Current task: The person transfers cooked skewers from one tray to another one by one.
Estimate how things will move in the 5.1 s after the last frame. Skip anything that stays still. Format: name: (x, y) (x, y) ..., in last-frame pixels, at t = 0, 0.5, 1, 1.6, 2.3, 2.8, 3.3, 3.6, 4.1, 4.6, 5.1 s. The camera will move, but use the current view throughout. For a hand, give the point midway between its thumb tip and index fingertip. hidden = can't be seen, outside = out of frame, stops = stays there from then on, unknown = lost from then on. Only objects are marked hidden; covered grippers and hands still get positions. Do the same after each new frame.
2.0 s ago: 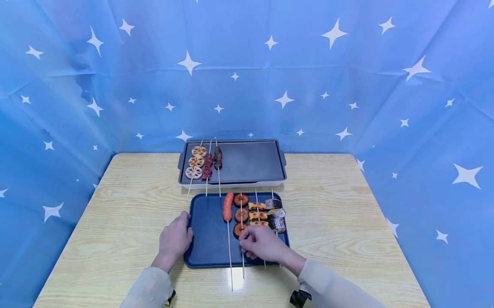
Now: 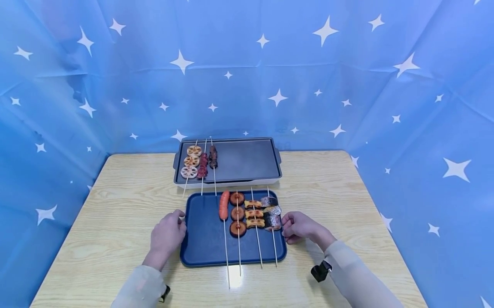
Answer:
dark brown meat skewer: (213, 157) (213, 157) (213, 157) (213, 158) (219, 160) (219, 179) (213, 200) (206, 205) (205, 210) (212, 211) (215, 210)
left hand: (189, 220) (204, 208) (221, 194) (226, 190) (224, 203) (206, 225) (187, 242) (180, 248) (179, 255) (204, 256) (214, 256)

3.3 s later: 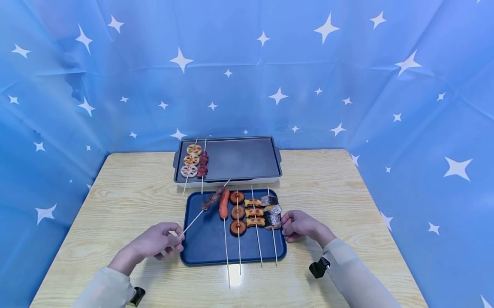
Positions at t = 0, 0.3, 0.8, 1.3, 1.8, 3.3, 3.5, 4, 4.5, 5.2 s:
dark brown meat skewer: (213, 199) (207, 204) (205, 209) (212, 210) stops
left hand: (187, 241) (180, 247) (180, 254) (204, 255) (214, 255) (219, 246) (219, 245) (205, 201) (207, 187) (210, 185)

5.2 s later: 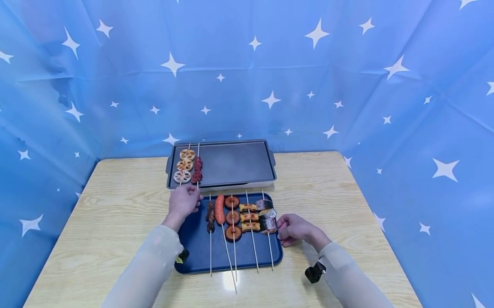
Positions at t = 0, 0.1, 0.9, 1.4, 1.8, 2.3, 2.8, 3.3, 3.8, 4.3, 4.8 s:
red meat skewer: (197, 169) (197, 169) (201, 190) (193, 220) (191, 230) (197, 229) stops
left hand: (205, 190) (205, 190) (203, 221) (186, 255) (182, 266) (194, 263) (202, 260) (203, 257) (190, 246) (179, 199) (187, 192)

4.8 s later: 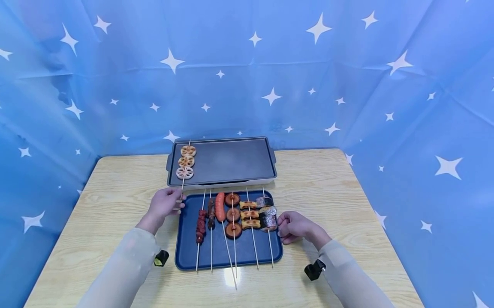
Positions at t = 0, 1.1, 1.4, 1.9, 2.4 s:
lotus root skewer: (186, 162) (184, 166) (184, 174) (181, 193) (183, 217)
left hand: (187, 190) (189, 197) (186, 206) (176, 233) (167, 258)

